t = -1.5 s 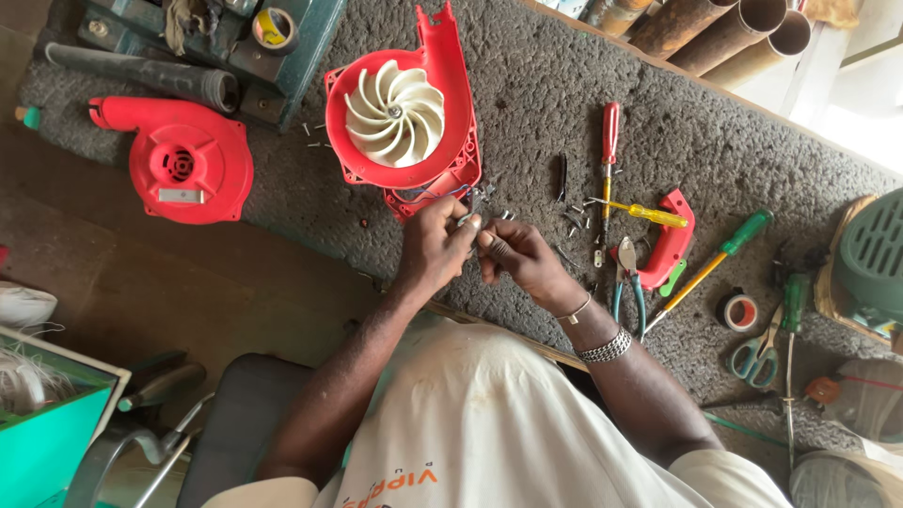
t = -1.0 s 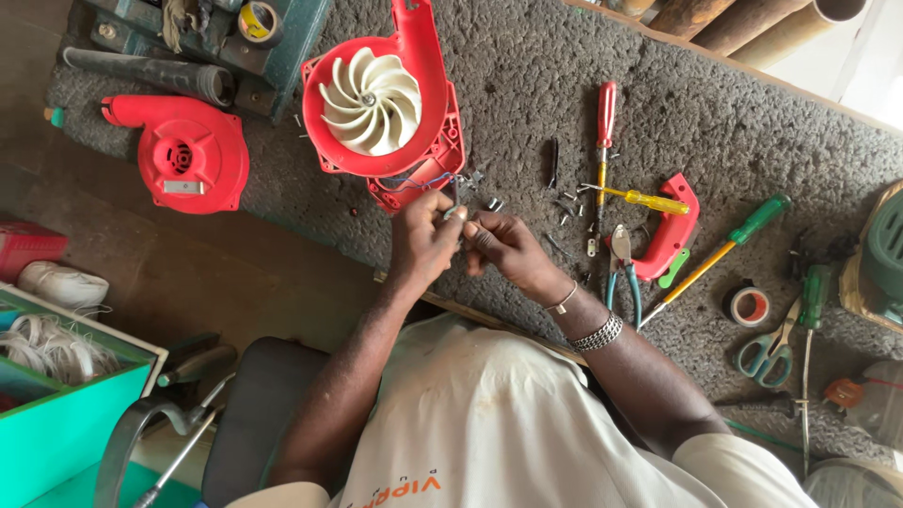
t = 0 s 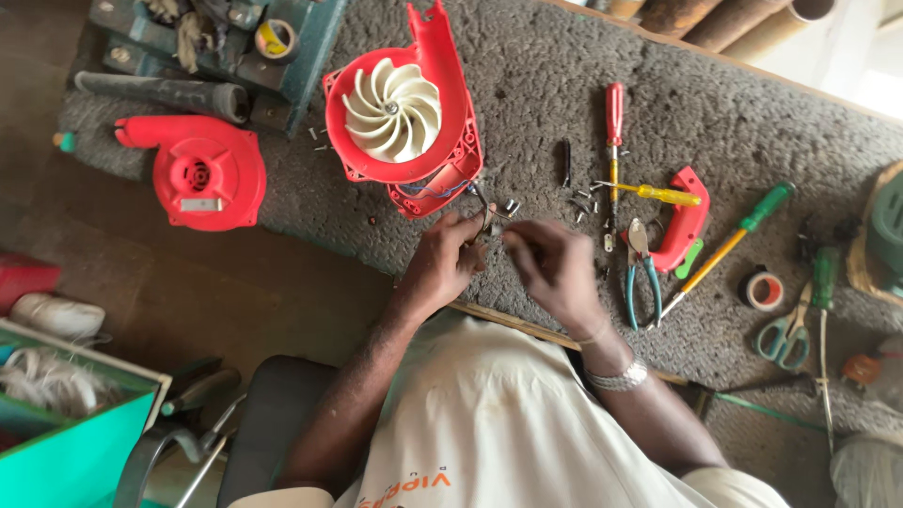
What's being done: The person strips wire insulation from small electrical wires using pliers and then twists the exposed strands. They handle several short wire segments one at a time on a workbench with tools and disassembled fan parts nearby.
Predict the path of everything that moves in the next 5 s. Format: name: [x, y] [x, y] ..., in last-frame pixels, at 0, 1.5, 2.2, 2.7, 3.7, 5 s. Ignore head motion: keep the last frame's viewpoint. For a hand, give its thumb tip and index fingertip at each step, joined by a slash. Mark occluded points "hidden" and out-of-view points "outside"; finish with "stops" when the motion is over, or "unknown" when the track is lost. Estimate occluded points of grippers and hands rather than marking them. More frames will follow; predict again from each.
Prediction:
black power cord with stripped copper ends: [481, 240] [473, 262] [467, 267] [481, 236] [474, 262] [483, 266]
left hand: [482, 248]/[490, 208] [482, 229]/[491, 218] [469, 228]/[480, 197] [481, 218]/[476, 229] stops
right hand: [509, 237]/[508, 230] [498, 230]/[482, 250] [488, 242]/[485, 248] [490, 249]/[484, 243] [499, 230]/[485, 258] [507, 237]/[491, 254]

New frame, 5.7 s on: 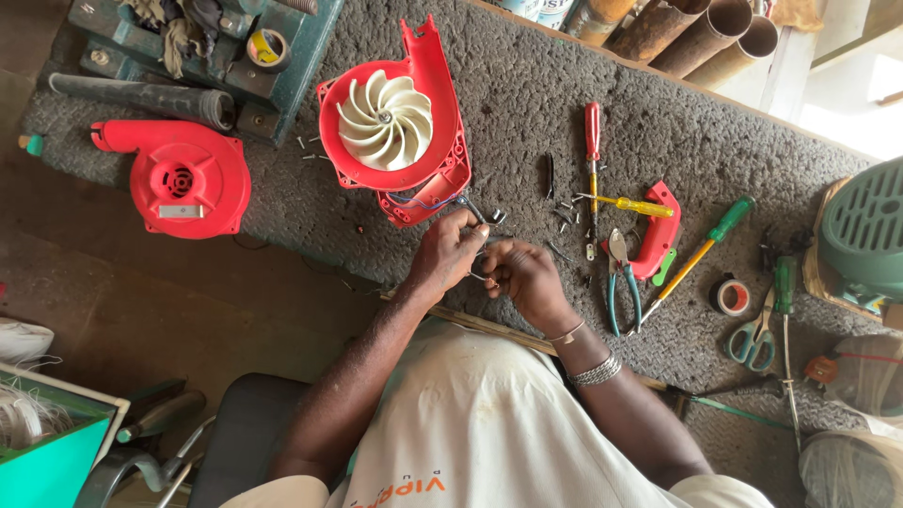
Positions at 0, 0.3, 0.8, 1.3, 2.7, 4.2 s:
black power cord with stripped copper ends: [476, 271] [475, 271] [476, 275] [473, 275] [449, 293] [361, 312]
small switch with wire leads: [481, 223] [480, 222] [484, 225] [487, 222] [456, 219] [456, 219]
left hand: [486, 229]/[477, 234] [485, 226]/[475, 230] [488, 234]/[480, 236] [493, 228]/[490, 228] [450, 282]/[435, 296] [354, 323]/[361, 339]
right hand: [505, 247]/[489, 253] [497, 248]/[489, 258] [499, 256]/[485, 265] [489, 260]/[487, 258] [471, 285]/[468, 269] [380, 315]/[377, 304]

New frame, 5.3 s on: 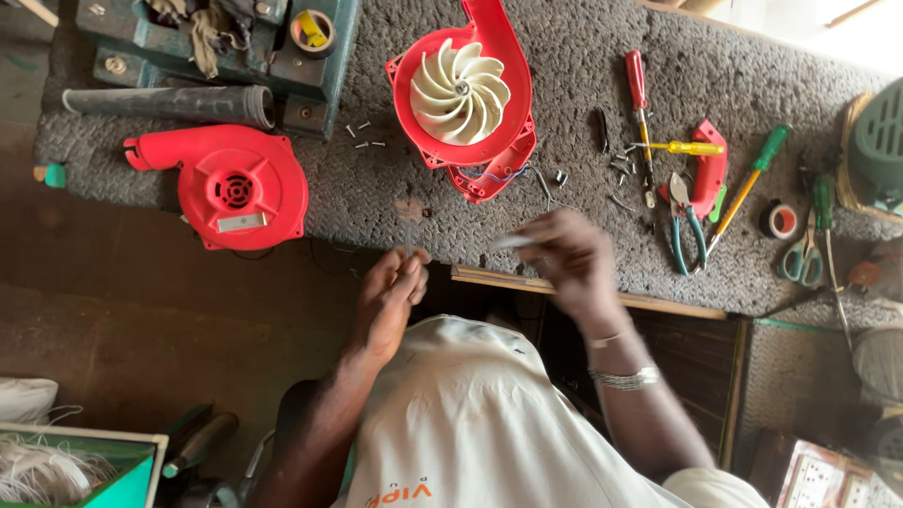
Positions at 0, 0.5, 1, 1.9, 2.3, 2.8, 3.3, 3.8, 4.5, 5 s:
black power cord with stripped copper ends: [416, 240] [402, 215] [402, 198] [402, 195] [401, 190] [402, 190] [400, 193] [423, 198] [459, 222] [482, 209]
grey rubber cord sleeve: [511, 243] [458, 209] [454, 188] [455, 184] [454, 180] [458, 185] [467, 200] [479, 199] [488, 180] [491, 178]
left hand: [417, 256]/[430, 261] [449, 220]/[448, 214] [447, 205]/[442, 208] [449, 199]/[441, 200] [451, 195]/[441, 199] [451, 197]/[439, 203] [448, 199]/[436, 183] [460, 209]/[448, 200] [466, 246]/[463, 211] [480, 229]/[474, 205]
right hand: [525, 252]/[524, 241] [484, 243]/[483, 206] [486, 229]/[480, 213] [485, 225]/[477, 212] [483, 224]/[477, 210] [476, 203]/[476, 169] [479, 216]/[478, 182] [491, 208]/[491, 191] [512, 161]/[500, 156] [509, 164]/[493, 159]

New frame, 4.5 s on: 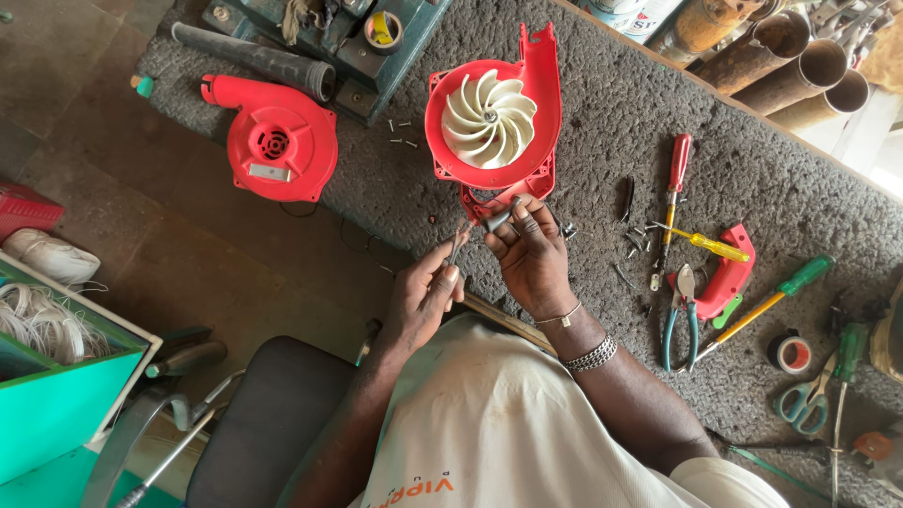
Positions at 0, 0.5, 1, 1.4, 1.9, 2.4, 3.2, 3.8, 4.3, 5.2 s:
black power cord with stripped copper ends: [456, 247] [475, 240] [474, 242] [465, 248] [464, 250] [452, 253] [448, 270] [455, 266] [457, 259] [488, 255]
grey rubber cord sleeve: [498, 219] [503, 219] [502, 223] [496, 227] [493, 231] hidden hidden hidden hidden [515, 238]
left hand: [453, 270]/[464, 239] [466, 257]/[469, 234] [460, 262]/[465, 239] [451, 270]/[454, 250] [450, 261]/[450, 249] [444, 255]/[442, 256] [445, 267]/[445, 267] [448, 270]/[445, 268] [436, 265]/[441, 253] [473, 270]/[478, 248]
right hand: [526, 209]/[516, 201] [524, 211]/[511, 202] [526, 214]/[519, 202] [514, 220]/[512, 204] [510, 219]/[505, 206] [499, 236]/[498, 234] [470, 285]/[482, 249] [469, 295]/[480, 258] [501, 241]/[501, 273] [540, 216]/[515, 216]

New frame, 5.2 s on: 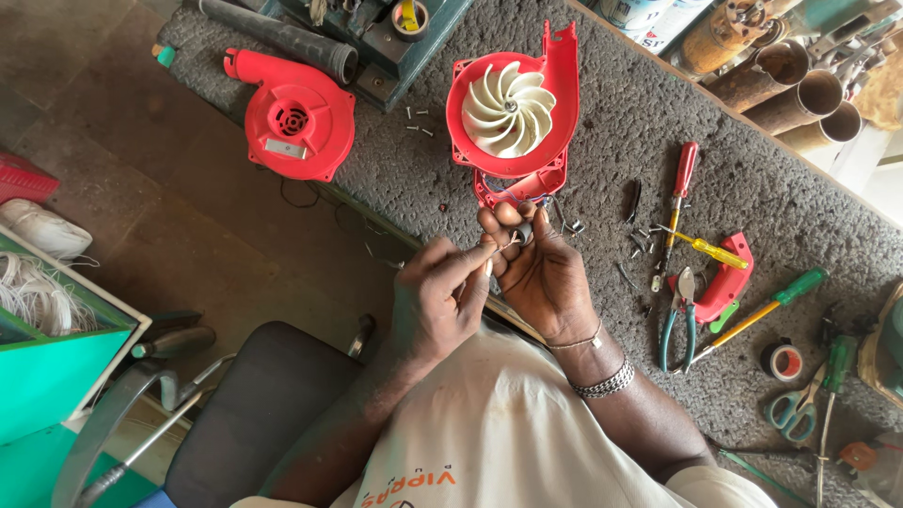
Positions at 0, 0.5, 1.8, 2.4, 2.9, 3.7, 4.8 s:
black power cord with stripped copper ends: [501, 246] [504, 256] [473, 255] [462, 264] [473, 270] hidden [504, 250]
grey rubber cord sleeve: [523, 233] [522, 238] [503, 249] [495, 254] [485, 270] hidden [487, 263]
left hand: [485, 260]/[492, 238] [485, 266]/[489, 252] [469, 255]/[469, 248] [460, 280]/[461, 225] [452, 281]/[476, 233] [506, 269]/[501, 242] [468, 267]/[484, 263]
right hand: [549, 212]/[525, 211] [550, 218]/[526, 209] [508, 247]/[505, 244] [493, 261]/[497, 255] [470, 287]/[470, 273] [453, 297]/[456, 289] [497, 267]/[502, 242]

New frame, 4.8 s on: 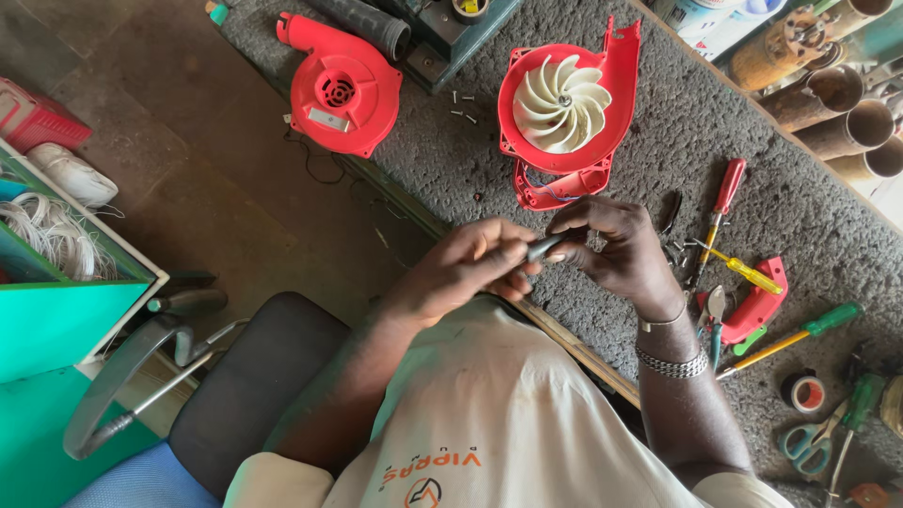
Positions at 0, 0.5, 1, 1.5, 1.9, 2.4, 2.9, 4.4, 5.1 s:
black power cord with stripped copper ends: [559, 237] [537, 248] [520, 251] [519, 257] [523, 251] [527, 251] [527, 246] [514, 248] [535, 235]
grey rubber cord sleeve: [540, 248] [513, 260] [487, 268] hidden hidden hidden hidden hidden hidden
small switch with wire leads: [633, 205] [633, 205] [633, 205] [633, 205] [633, 205] [633, 205] [621, 203] [608, 212] [605, 213]
left hand: [523, 249]/[535, 248] [492, 271]/[481, 269] [502, 274]/[507, 264] [518, 269]/[505, 275] [519, 246]/[518, 251] [521, 243]/[512, 256] [522, 239]/[513, 251] [512, 256]/[500, 251] [525, 238]/[515, 243]
right hand: [548, 254]/[556, 229] [551, 245]/[552, 238] [544, 246]/[546, 239] [537, 251]/[533, 243] [533, 250]/[530, 251] [546, 255]/[548, 247] [542, 244]/[533, 255] [518, 252]/[519, 251] [566, 229]/[556, 232]

